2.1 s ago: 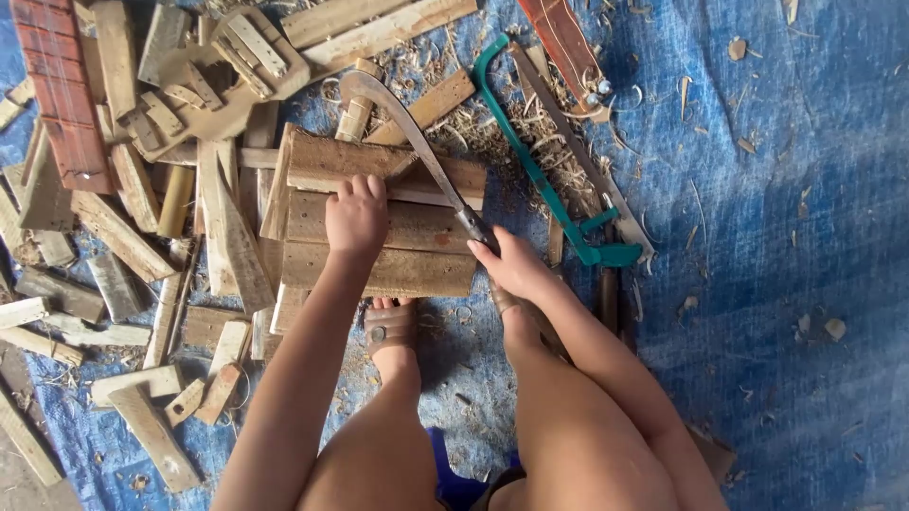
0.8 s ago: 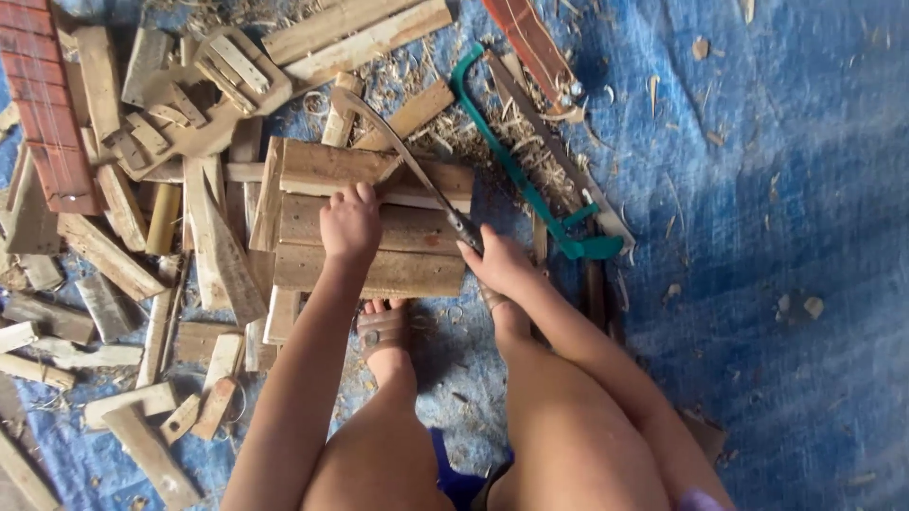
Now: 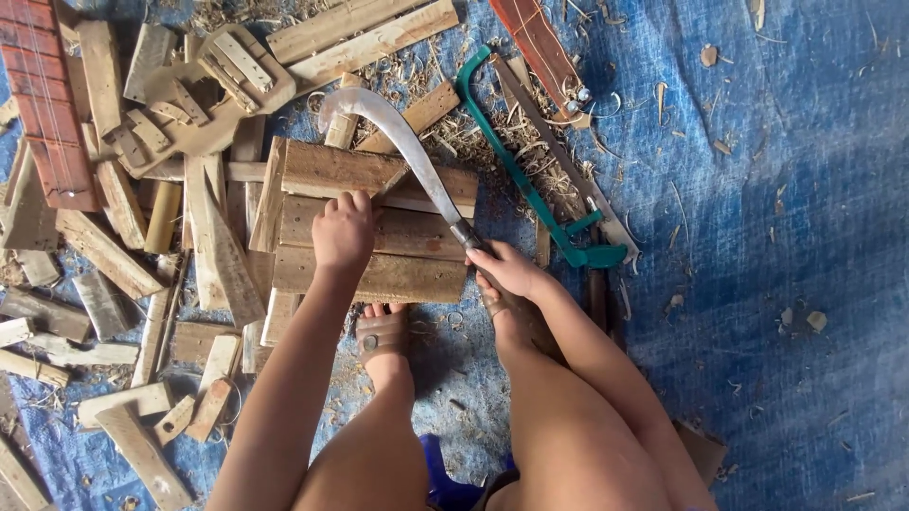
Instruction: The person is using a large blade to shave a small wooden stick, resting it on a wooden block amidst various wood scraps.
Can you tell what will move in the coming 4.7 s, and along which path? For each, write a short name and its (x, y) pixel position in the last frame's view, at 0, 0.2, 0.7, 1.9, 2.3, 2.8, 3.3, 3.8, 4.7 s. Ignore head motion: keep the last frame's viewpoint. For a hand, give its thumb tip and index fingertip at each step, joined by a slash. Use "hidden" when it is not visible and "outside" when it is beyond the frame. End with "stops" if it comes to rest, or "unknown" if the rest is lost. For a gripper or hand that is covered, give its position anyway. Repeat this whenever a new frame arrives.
curved billhook blade: (428, 173) (442, 135) (426, 174) (425, 165) (446, 120) (431, 167) (426, 131) (432, 171) (424, 171)
right hand: (471, 251)/(471, 261) (478, 240)/(493, 225) (465, 248)/(482, 245) (467, 243)/(467, 259) (476, 231)/(494, 211) (466, 247)/(481, 250) (470, 236)/(480, 223) (470, 247)/(488, 246) (467, 243)/(487, 241)

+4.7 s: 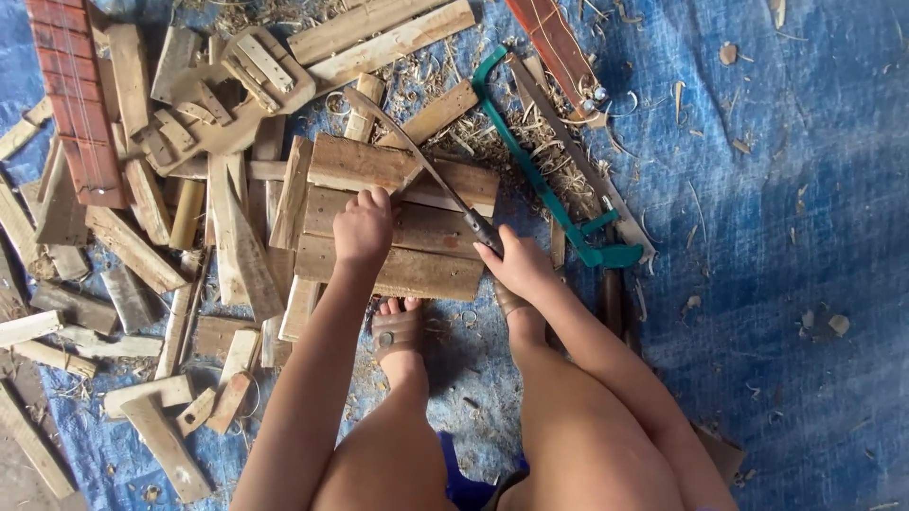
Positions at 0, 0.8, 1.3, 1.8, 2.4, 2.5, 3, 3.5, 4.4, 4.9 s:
curved billhook blade: (438, 176) (441, 167) (431, 144) (436, 174) (442, 177) (443, 178) (439, 165) (441, 174) (439, 176) (440, 127)
left hand: (388, 204)/(373, 199) (397, 210)/(376, 206) (389, 212)/(375, 213) (383, 213)/(374, 214) (383, 210)/(372, 213) (381, 211)/(373, 212) (390, 217)/(373, 215) (397, 219)/(376, 215) stops
right hand: (479, 248)/(499, 247) (481, 244)/(484, 257) (478, 242)/(498, 234) (476, 252)/(495, 253) (477, 246)/(498, 243) (477, 245)/(497, 245) (478, 247)/(486, 253) (475, 248)/(498, 248) (478, 247)/(497, 244) (478, 233)/(498, 215)

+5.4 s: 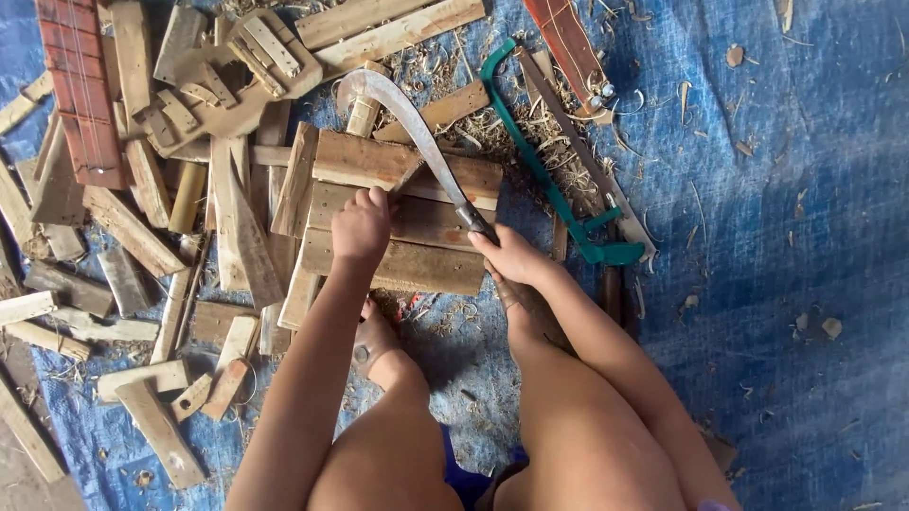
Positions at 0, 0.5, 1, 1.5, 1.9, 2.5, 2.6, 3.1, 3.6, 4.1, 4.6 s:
curved billhook blade: (438, 165) (435, 115) (432, 165) (419, 118) (429, 164) (435, 123) (435, 168) (434, 164) (442, 177) stops
left hand: (395, 207)/(372, 204) (395, 211)/(371, 206) (389, 205)/(368, 207) (373, 204)/(369, 205) (370, 202)/(369, 204) (381, 202)/(372, 204) (377, 199)/(371, 202) (373, 198)/(371, 201) (371, 198)/(369, 201) (384, 205)/(369, 202) (384, 201)/(365, 202)
right hand: (475, 239)/(479, 247) (480, 229)/(498, 207) (468, 240)/(485, 244) (469, 229)/(491, 211) (466, 239)/(484, 242) (480, 233)/(499, 213) (476, 237)/(502, 231) (476, 241)/(494, 239) (486, 242)/(502, 241) stops

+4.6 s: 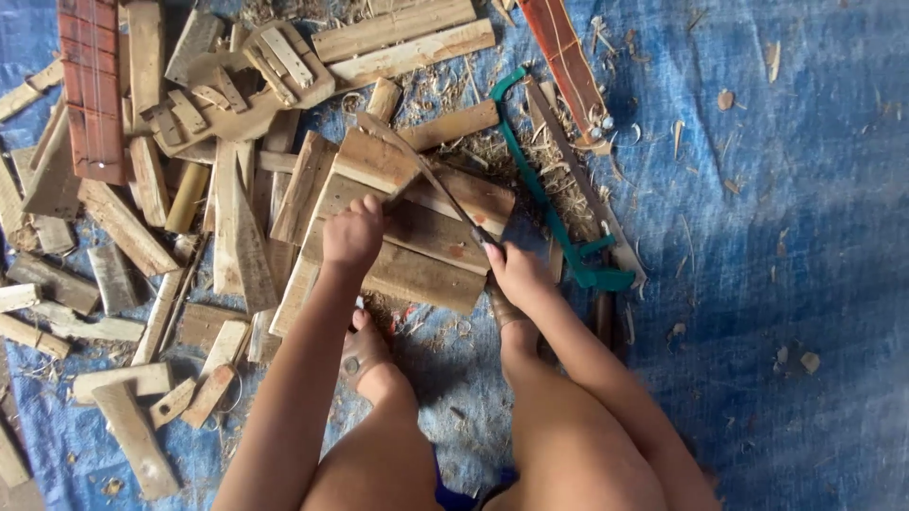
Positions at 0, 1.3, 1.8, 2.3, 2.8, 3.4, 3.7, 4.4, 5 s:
curved billhook blade: (443, 192) (439, 177) (441, 138) (439, 181) (440, 177) (451, 166) (454, 153) (444, 162) (445, 186)
right hand: (486, 248)/(499, 259) (482, 239)/(489, 261) (479, 227)/(487, 234) (475, 241)/(484, 257) (474, 238)/(490, 258) (491, 224)/(486, 258) (484, 224)/(495, 245) (486, 231)/(499, 248) (481, 244)/(488, 266)

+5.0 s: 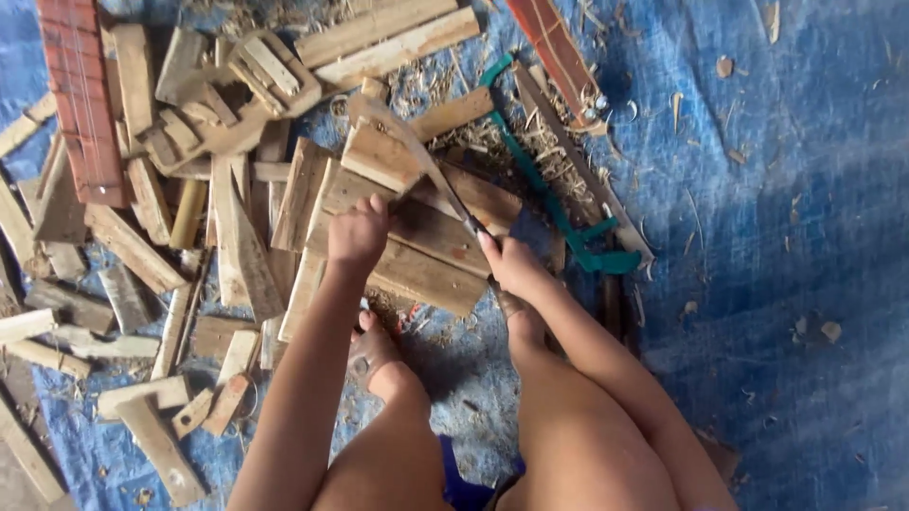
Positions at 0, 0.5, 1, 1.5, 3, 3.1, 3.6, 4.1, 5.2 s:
curved billhook blade: (439, 180) (451, 116) (442, 185) (459, 173) (462, 161) (464, 162) (469, 163) (470, 150) (467, 154)
small flat wooden stick: (406, 190) (410, 187) (404, 187) (379, 202) (306, 295) (311, 291) (335, 304) (334, 296) (326, 298)
left hand: (395, 219)/(372, 213) (396, 223)/(374, 214) (397, 221)/(372, 212) (382, 237)/(344, 227) (319, 343)/(283, 338) (323, 342)/(288, 336) (297, 335)/(298, 339) (295, 335)/(300, 336) (202, 383)/(167, 367)
right hand: (479, 237)/(489, 258) (495, 218)/(501, 214) (481, 241)/(487, 275) (499, 238)/(497, 270) (510, 221)/(501, 249) (510, 220)/(502, 249) (517, 223)/(509, 251) (520, 217)/(511, 243) (514, 220)/(503, 245)

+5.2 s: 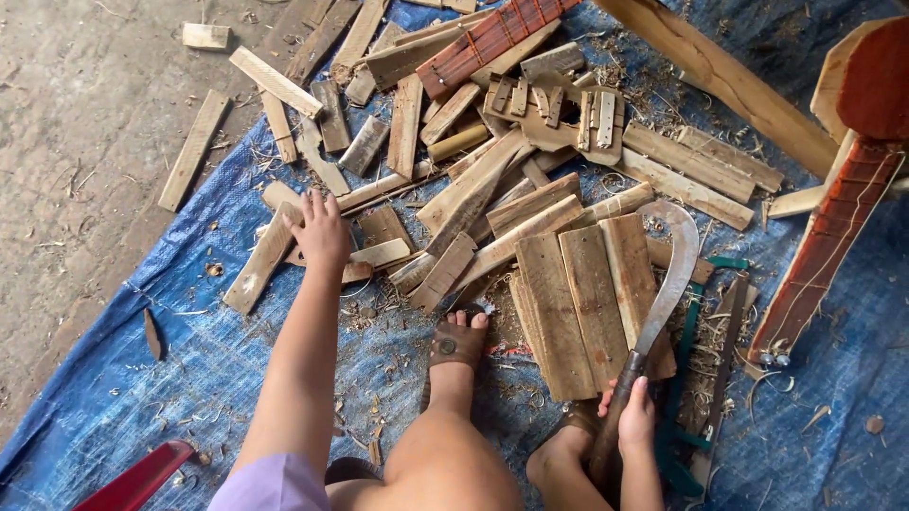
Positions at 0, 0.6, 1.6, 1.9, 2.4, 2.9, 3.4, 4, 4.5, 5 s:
short pale slat with rounded end: (294, 207) (294, 207) (294, 207) (294, 207) (294, 207) (294, 207) (294, 207) (299, 199) (296, 219) (297, 227)
left hand: (334, 228)/(329, 195) (341, 222)/(348, 198) (427, 200)/(418, 200) (455, 201)/(429, 193) (441, 205)/(412, 201) (413, 198)/(391, 192) (358, 201)/(349, 188) (331, 205)/(326, 189) (327, 209)/(324, 202) (339, 213)/(334, 210)

